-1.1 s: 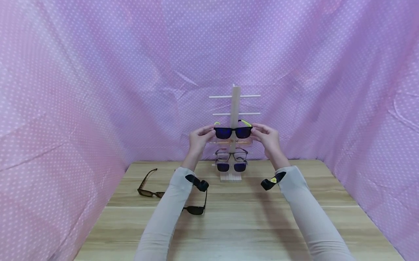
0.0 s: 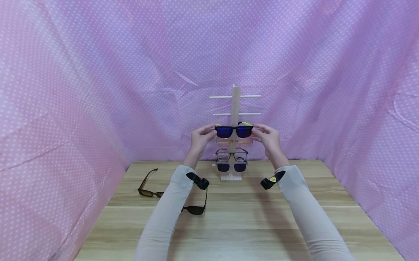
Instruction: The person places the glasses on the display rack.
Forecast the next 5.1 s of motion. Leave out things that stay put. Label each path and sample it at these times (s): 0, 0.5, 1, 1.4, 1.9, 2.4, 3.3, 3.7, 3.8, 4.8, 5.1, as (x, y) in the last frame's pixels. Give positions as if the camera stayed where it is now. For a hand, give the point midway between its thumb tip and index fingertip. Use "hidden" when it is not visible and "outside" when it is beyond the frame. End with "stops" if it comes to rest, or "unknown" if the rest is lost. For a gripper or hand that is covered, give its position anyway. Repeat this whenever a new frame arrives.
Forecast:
black sunglasses: (187, 209) (187, 209) (187, 209) (187, 209) (187, 209) (187, 209) (187, 209) (186, 207) (187, 207) (190, 204) (193, 202)
left hand: (214, 129) (213, 128) (211, 130) (208, 136) (198, 151) (186, 169) (169, 191) (168, 194) (168, 195) (172, 203) (174, 200)
right hand: (253, 127) (253, 128) (253, 130) (250, 136) (235, 153) (220, 173) (206, 196) (204, 202) (203, 203) (206, 207) (208, 204)

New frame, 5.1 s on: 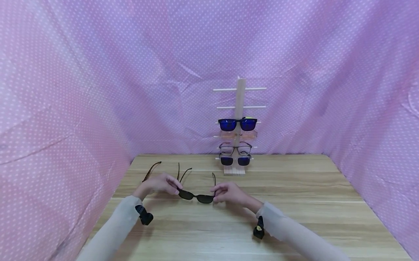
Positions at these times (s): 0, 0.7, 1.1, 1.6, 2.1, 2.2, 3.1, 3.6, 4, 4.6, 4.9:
black sunglasses: (196, 196) (199, 188) (197, 181) (197, 170) (199, 166) (201, 164) (219, 146) (233, 139) (240, 136) (241, 133) (242, 129)
left hand: (177, 194) (179, 185) (177, 178) (175, 168) (176, 164) (177, 162) (193, 143) (206, 136) (214, 134) (217, 129) (218, 127)
right hand: (211, 198) (215, 188) (215, 180) (215, 167) (220, 160) (222, 158) (242, 140) (258, 133) (264, 132) (264, 129) (264, 124)

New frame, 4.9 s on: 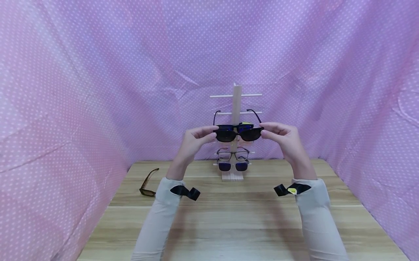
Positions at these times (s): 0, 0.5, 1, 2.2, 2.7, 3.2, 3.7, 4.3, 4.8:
black sunglasses: (238, 134) (237, 130) (237, 127) (236, 118) stops
left hand: (215, 132) (215, 127) (215, 122) (215, 115) (215, 114) (216, 114) (216, 114) (215, 115) (213, 121)
right hand: (261, 129) (260, 125) (259, 119) (257, 113) (257, 112) (258, 112) (257, 112) (259, 113) (261, 119)

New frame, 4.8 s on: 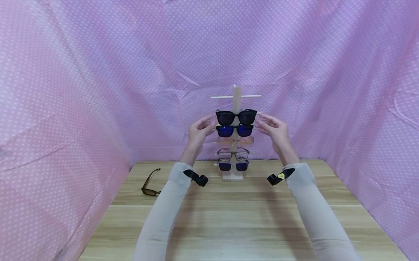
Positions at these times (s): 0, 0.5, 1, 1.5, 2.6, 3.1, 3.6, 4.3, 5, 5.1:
brown tortoiseshell sunglasses: (155, 192) (155, 192) (155, 192) (155, 192) (155, 192) (155, 192) (155, 192) (161, 187) (167, 185) (168, 183)
left hand: (212, 120) (207, 133) (190, 145) (170, 158) (141, 179) (142, 184) (141, 189) (146, 192) (149, 191) (150, 190)
right hand: (259, 118) (254, 132) (235, 144) (211, 160) (186, 186) (181, 189) (177, 193) (178, 192) (181, 188) (182, 186)

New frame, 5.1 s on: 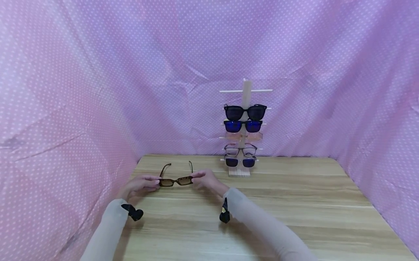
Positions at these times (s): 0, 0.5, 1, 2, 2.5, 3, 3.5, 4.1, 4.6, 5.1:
brown tortoiseshell sunglasses: (175, 181) (179, 177) (182, 173) (186, 163) (187, 156) (188, 146) (194, 136) (209, 123) (231, 113) (247, 109)
left hand: (157, 183) (160, 179) (162, 176) (165, 165) (164, 158) (164, 148) (168, 138) (180, 123) (200, 112) (218, 107)
right hand: (188, 180) (193, 175) (196, 171) (202, 160) (205, 152) (209, 141) (216, 132) (235, 117) (259, 108) (274, 106)

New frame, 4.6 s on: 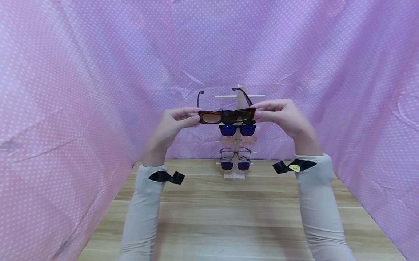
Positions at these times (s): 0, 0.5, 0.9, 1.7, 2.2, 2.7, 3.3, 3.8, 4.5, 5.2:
brown tortoiseshell sunglasses: (227, 116) (242, 112) (246, 113) (244, 107) (242, 102) (241, 100) (240, 97) (240, 95) stops
left hand: (197, 115) (214, 111) (220, 110) (219, 104) (217, 100) (216, 99) (216, 96) stops
right hand: (252, 112) (266, 110) (271, 110) (267, 103) (266, 98) (263, 97) (261, 94) stops

